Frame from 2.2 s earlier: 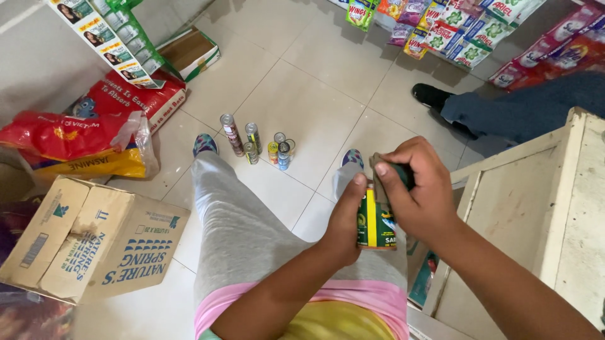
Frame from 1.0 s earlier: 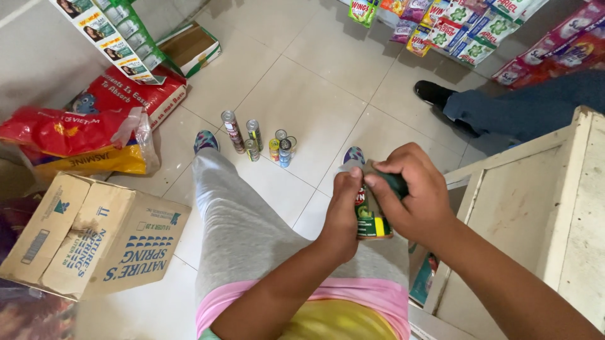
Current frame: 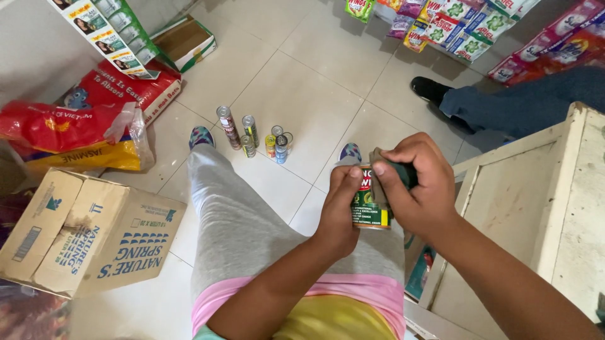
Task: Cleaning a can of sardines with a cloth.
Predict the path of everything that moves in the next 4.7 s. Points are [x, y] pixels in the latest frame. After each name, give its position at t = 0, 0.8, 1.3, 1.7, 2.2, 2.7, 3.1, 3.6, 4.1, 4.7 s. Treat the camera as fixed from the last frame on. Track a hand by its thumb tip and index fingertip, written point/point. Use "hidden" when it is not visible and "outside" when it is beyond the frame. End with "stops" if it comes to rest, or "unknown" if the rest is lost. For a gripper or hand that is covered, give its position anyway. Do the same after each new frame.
green sardine can: [371, 198] [371, 207] [354, 193] [374, 209] [349, 198] [378, 212] [352, 196] [374, 211] [355, 198] [373, 217]
dark green and grey cloth: [393, 174] [394, 180] [363, 214] [394, 176] [355, 218] [396, 181] [359, 215] [395, 178] [365, 218] [396, 181]
left hand: [353, 171]/[363, 172] [354, 172]/[378, 173] [331, 161]/[362, 167] [359, 176]/[378, 175] [322, 160]/[356, 161] [362, 179]/[383, 166] [327, 160]/[367, 163] [356, 171]/[390, 177] [332, 160]/[360, 172] [359, 174]/[393, 182]
right hand: [376, 168]/[389, 161] [373, 174]/[387, 164] [345, 216]/[355, 201] [375, 169]/[387, 159] [341, 219]/[347, 203] [377, 175]/[390, 163] [344, 216]/[353, 203] [376, 173]/[388, 163] [347, 217]/[358, 203] [377, 174]/[389, 165]

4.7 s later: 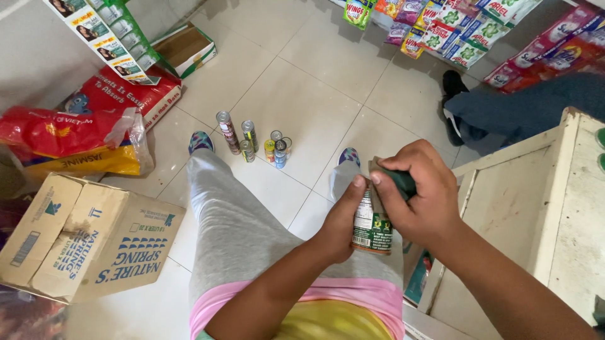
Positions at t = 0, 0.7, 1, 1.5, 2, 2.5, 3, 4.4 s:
green sardine can: [372, 219] [354, 200] [373, 216] [355, 200] [368, 213] [358, 210] [360, 209] [367, 217]
dark green and grey cloth: [393, 182] [365, 215] [395, 185] [365, 214] [385, 191] [374, 202] [377, 198] [385, 192]
left hand: [357, 176]/[391, 184] [330, 165]/[356, 172] [352, 175]/[373, 184] [337, 165]/[350, 172] [345, 170]/[378, 179] [342, 170]/[363, 177] [341, 164]/[370, 175] [350, 175]/[376, 180]
right hand: [375, 176]/[386, 167] [346, 215]/[357, 199] [374, 181]/[386, 170] [348, 212]/[357, 198] [365, 189]/[376, 176] [356, 201]/[366, 188] [359, 197]/[368, 183] [364, 188]/[378, 176]

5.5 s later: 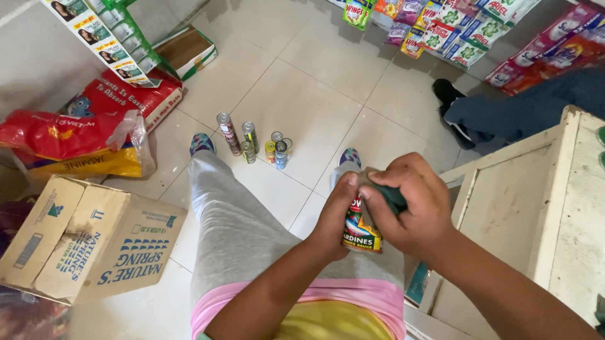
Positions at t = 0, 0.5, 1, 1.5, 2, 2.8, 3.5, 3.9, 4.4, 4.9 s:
green sardine can: [364, 220] [355, 206] [372, 222] [351, 200] [370, 215] [364, 207] [353, 201] [365, 215] [363, 221] [355, 204]
dark green and grey cloth: [384, 195] [359, 220] [395, 185] [355, 222] [388, 185] [380, 202] [361, 218] [381, 198] [383, 198] [366, 220]
left hand: [352, 175]/[371, 179] [334, 163]/[367, 171] [356, 176]/[390, 190] [331, 160]/[361, 177] [348, 171]/[382, 178] [339, 169]/[365, 175] [326, 161]/[363, 173] [342, 168]/[375, 180] [346, 173]/[375, 181] [332, 163]/[370, 177]
right hand: [364, 191]/[375, 178] [343, 225]/[353, 208] [373, 179]/[385, 166] [337, 225]/[347, 211] [364, 183]/[376, 170] [359, 202]/[369, 186] [341, 218]/[351, 203] [361, 196]/[370, 183] [360, 194]/[372, 182] [346, 221]/[356, 205]

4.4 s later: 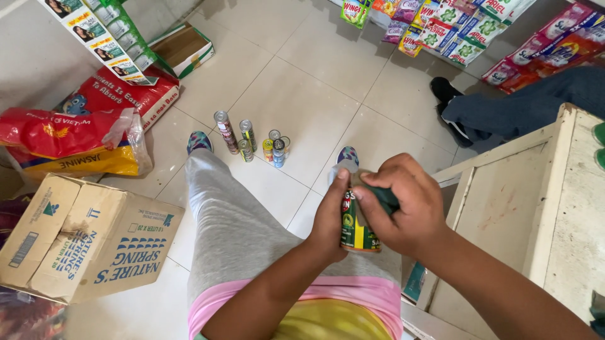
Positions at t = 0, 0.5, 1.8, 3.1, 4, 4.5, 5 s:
green sardine can: [360, 219] [352, 202] [371, 216] [365, 214] [369, 222] [349, 197] [366, 207]
dark green and grey cloth: [379, 195] [362, 218] [391, 188] [385, 186] [396, 183] [361, 209] [384, 176]
left hand: [342, 171]/[372, 179] [328, 161]/[367, 175] [349, 172]/[381, 180] [349, 169]/[379, 173] [356, 173]/[379, 179] [329, 155]/[356, 167] [352, 171]/[367, 175]
right hand: [356, 192]/[368, 179] [342, 219]/[352, 203] [365, 184]/[377, 172] [363, 183]/[375, 171] [372, 179]/[384, 167] [343, 209]/[353, 195] [363, 174]/[375, 162]

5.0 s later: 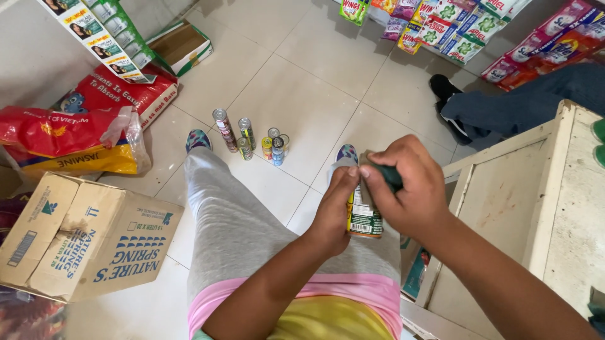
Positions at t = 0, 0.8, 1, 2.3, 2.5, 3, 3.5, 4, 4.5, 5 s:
green sardine can: [365, 206] [373, 209] [366, 203] [341, 196] [341, 192] [347, 195] [350, 193] stops
dark green and grey cloth: [383, 175] [392, 171] [403, 168] [394, 204] [364, 201] [365, 196] [365, 188] [377, 190] [375, 188] [409, 185]
left hand: [351, 170]/[366, 174] [357, 174]/[369, 170] [361, 180]/[369, 165] [368, 207]/[338, 166] [365, 198]/[342, 158] [364, 197]/[350, 164] [373, 205]/[356, 164] [365, 199]/[354, 166] [365, 198]/[354, 167] [366, 196]/[353, 161]
right hand: [362, 172]/[374, 161] [373, 163]/[385, 154] [403, 135]/[406, 140] [364, 212]/[374, 183] [357, 224]/[359, 198] [361, 222]/[360, 200] [367, 210]/[367, 187] [369, 208]/[358, 193] [367, 208]/[357, 193] [389, 184]/[389, 176]

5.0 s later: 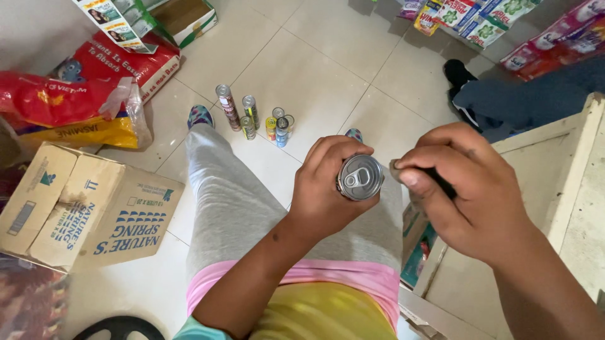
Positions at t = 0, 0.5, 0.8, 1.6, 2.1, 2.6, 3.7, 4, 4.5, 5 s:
green sardine can: [359, 178] [359, 178] [359, 176] [357, 176] [369, 185] [368, 185] [372, 192] [348, 170] [353, 186] [361, 182]
dark green and grey cloth: [425, 177] [410, 181] hidden hidden [406, 165] hidden hidden hidden [438, 187] [351, 204]
left hand: [375, 186]/[365, 148] [374, 186]/[365, 147] [369, 177]/[363, 147] [368, 176]/[360, 149] [383, 191]/[372, 159] [387, 195]/[374, 159] [387, 202]/[376, 165] [369, 175]/[353, 143] [384, 183]/[359, 151] [373, 188]/[369, 154]
right hand: [404, 175]/[404, 166] [389, 179]/[388, 171] [365, 201]/[366, 186] [360, 202]/[364, 191] [384, 180]/[378, 168] [376, 172]/[382, 163] [380, 173]/[387, 168] [364, 202]/[376, 197] [405, 191]/[426, 162] [348, 222]/[356, 198]

